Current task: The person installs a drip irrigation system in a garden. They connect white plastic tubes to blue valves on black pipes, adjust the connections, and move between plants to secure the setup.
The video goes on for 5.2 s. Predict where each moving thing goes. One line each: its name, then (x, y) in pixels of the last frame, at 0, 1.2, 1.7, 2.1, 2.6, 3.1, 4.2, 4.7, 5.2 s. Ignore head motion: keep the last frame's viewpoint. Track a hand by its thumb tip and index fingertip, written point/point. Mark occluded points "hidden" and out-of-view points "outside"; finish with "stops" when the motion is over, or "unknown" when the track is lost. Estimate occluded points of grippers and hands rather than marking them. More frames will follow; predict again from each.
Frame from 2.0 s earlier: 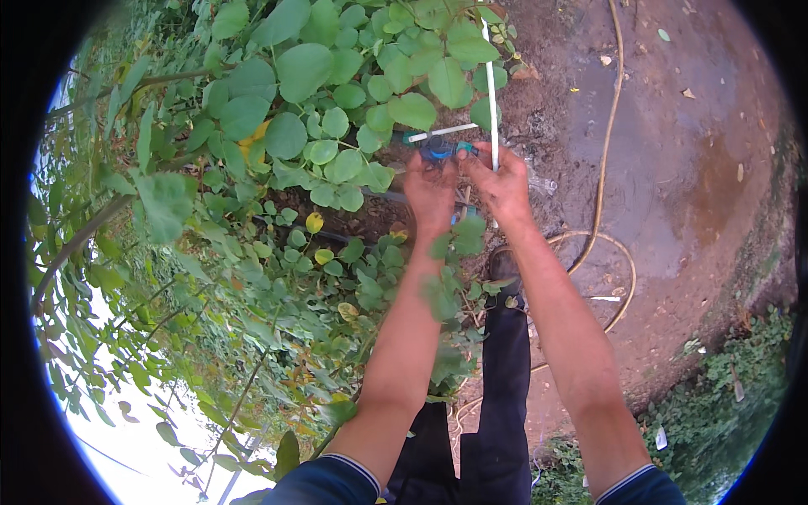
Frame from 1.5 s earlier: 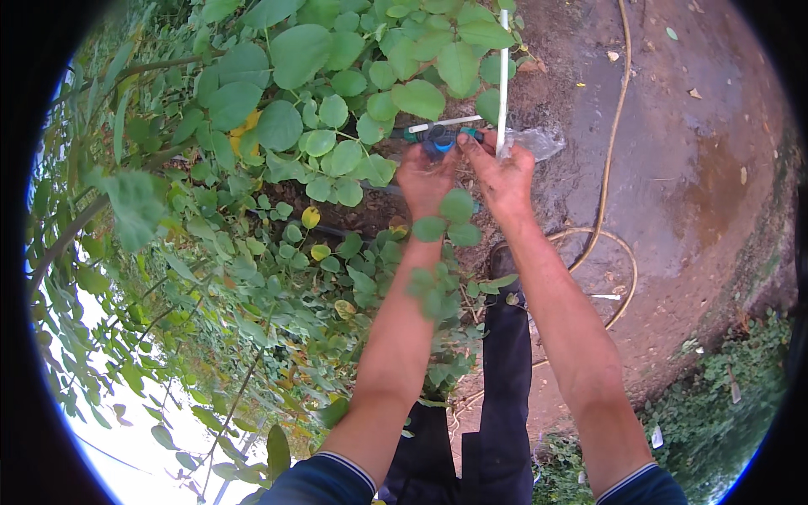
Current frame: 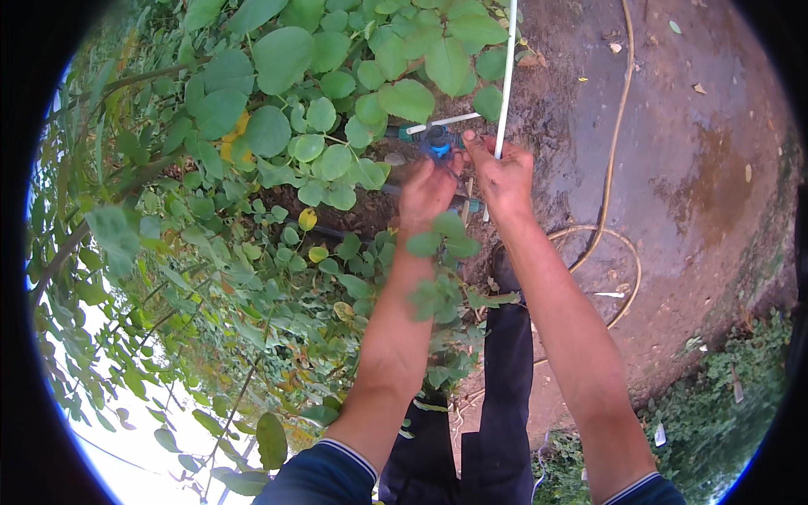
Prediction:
long white plastic tube: (509, 82) (451, 196) (389, 165) (385, 158) (396, 134) (473, 133) (580, 299) (598, 347) (671, 305)
blue valve on black pipe: (438, 141) (449, 145) (445, 153) (451, 153) (454, 147) (448, 150) (434, 144) (426, 135) (444, 129)
left hand: (428, 159)/(439, 135) (399, 148)/(388, 133) (411, 151)/(396, 137) (414, 150)/(400, 137) (418, 154)/(402, 138) (409, 152)/(393, 135) (358, 136)/(362, 128) (357, 126)/(361, 120) (354, 129)/(364, 118)
right hand: (466, 135)/(468, 146) (558, 245)/(554, 229) (498, 133)/(482, 120) (477, 133)/(468, 121) (484, 99)/(474, 91) (588, 179)/(591, 167) (603, 384)/(597, 383) (593, 421)/(583, 422) (660, 397)/(650, 392)

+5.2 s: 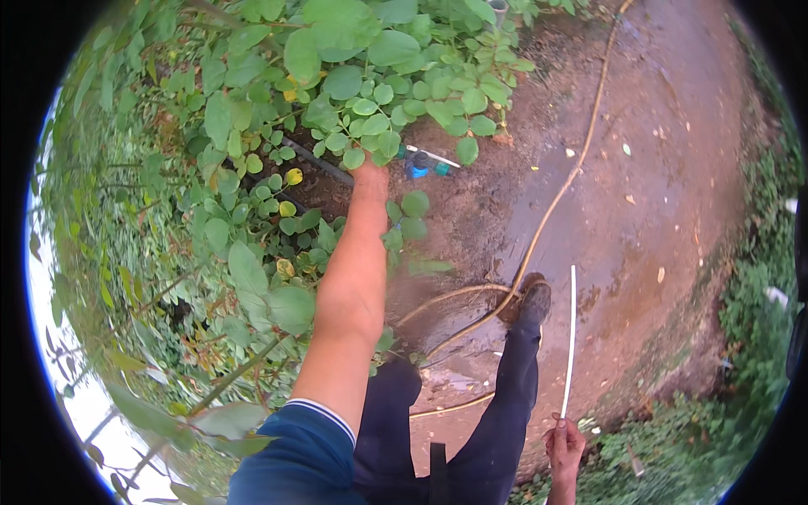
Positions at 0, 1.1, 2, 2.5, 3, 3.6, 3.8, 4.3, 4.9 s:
long white plastic tube: (572, 343) (408, 137) (420, 130) (421, 130) (416, 132) (389, 81) (395, 100) (393, 129) (388, 94)
blue valve on black pipe: (419, 164) (435, 157) (438, 154) (438, 154) (438, 155) (440, 157) (442, 154) stops
left hand: (354, 133)/(365, 129) (398, 142)/(408, 142) (404, 139)/(412, 139) stops
right hand: (562, 422)/(551, 420) (518, 149)/(515, 141) (510, 129)/(510, 122) (508, 128)/(507, 122) (501, 126)/(501, 122) (502, 116)/(500, 113) (494, 125)/(494, 120) (476, 131)/(479, 127) (488, 126)/(485, 119)

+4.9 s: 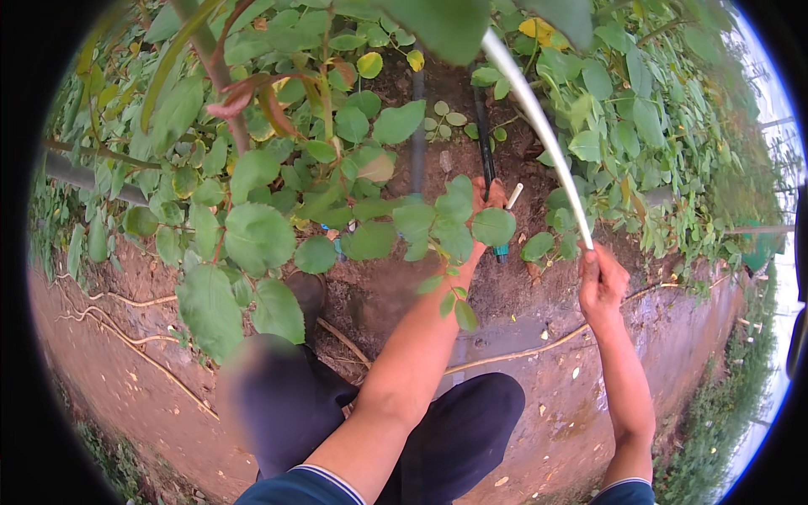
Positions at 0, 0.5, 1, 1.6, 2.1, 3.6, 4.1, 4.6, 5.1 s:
long white plastic tube: (548, 136) (508, 178) (511, 175) (513, 146) (506, 169) (502, 165) (499, 143) (490, 84) (494, 116)
right hand: (578, 251)/(577, 244) (584, 253)/(580, 249) (571, 254)/(570, 253) (564, 249)/(564, 246) (566, 245)/(565, 242) (562, 242)/(561, 244) (559, 230)/(559, 232) (540, 188)/(540, 181) (532, 181)/(531, 190)

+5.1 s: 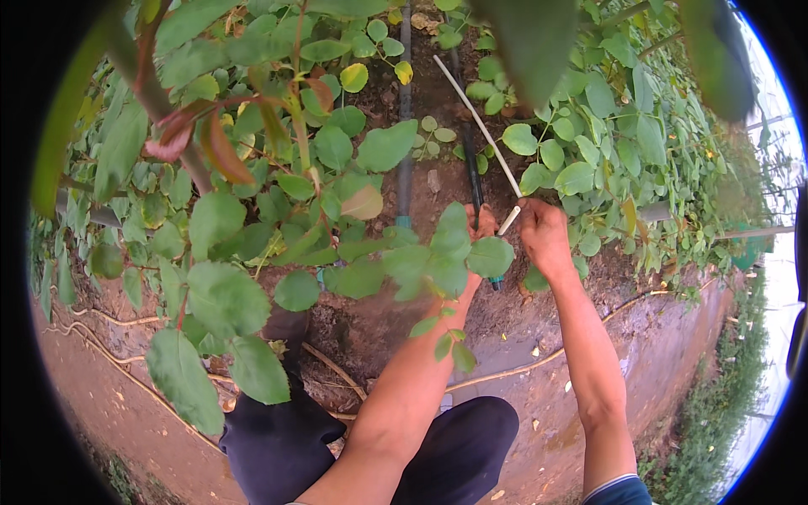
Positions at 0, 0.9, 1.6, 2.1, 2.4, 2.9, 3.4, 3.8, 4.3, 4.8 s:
long white plastic tube: (485, 131) (485, 154) (533, 232) (596, 304) (545, 301) (547, 281) (538, 288) (531, 298) (534, 294) (540, 291)
blue valve on black pipe: (494, 261) (492, 257) (482, 249) (477, 244) stops
left hand: (478, 207)/(484, 215) (485, 207)/(487, 217) (488, 202)/(482, 213) (484, 200)/(477, 209) (484, 199)/(475, 209) (464, 218)/(457, 211) (451, 235)/(469, 242) (448, 236)/(474, 245) (450, 229)/(472, 245) (456, 230)/(477, 238)
right hand: (525, 200)/(524, 209) (532, 236)/(531, 232) (536, 336)/(540, 354) (545, 304)/(523, 323) (497, 286)/(467, 288) (495, 269)/(481, 271) (494, 271)/(480, 278) (494, 276)/(480, 281) (493, 274)/(479, 279) (497, 271)/(486, 279)

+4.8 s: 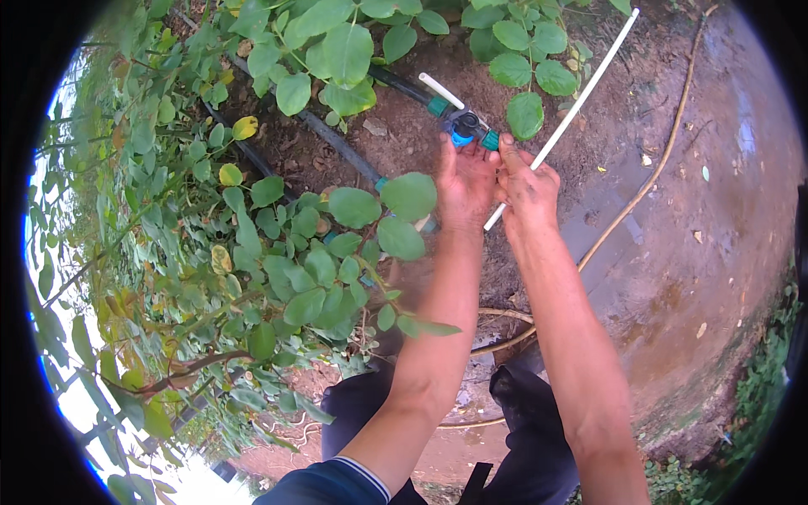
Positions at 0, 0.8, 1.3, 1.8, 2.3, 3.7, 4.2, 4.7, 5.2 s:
long white plastic tube: (568, 119) (576, 125) (575, 128) (578, 129) (571, 132) (567, 132) (567, 134) (560, 137) (571, 125)
left hand: (438, 139)/(461, 126) (442, 132)/(474, 118) (443, 131)/(480, 123) (437, 121)/(483, 138) (435, 124)/(485, 122) (427, 112)/(477, 120) (431, 114)/(479, 131) (441, 123)/(467, 135) (441, 114)/(460, 142)

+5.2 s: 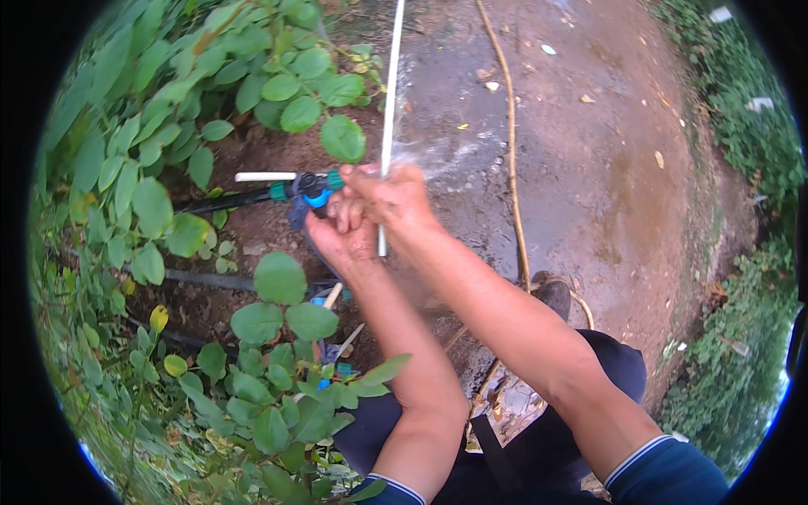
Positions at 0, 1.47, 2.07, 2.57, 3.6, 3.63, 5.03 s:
long white plastic tube: (389, 114) (438, 200) (400, 314) (371, 302) (390, 304) (392, 303) (397, 309)
blue valve on black pipe: (323, 375) (323, 375) hidden hidden (329, 393) (329, 393) (333, 387)
left hand: (296, 197)/(325, 207) (389, 354)/(385, 351) (316, 384)/(317, 369) (316, 378)/(318, 367) (303, 359)/(314, 360) (303, 361)/(314, 361) (291, 357)/(312, 353)
right hand: (345, 170)/(354, 190) (424, 230)/(416, 250) (396, 354)/(394, 368) (348, 356)/(354, 364) (353, 363)/(351, 359) (352, 361)/(351, 357) (349, 355)/(346, 357)

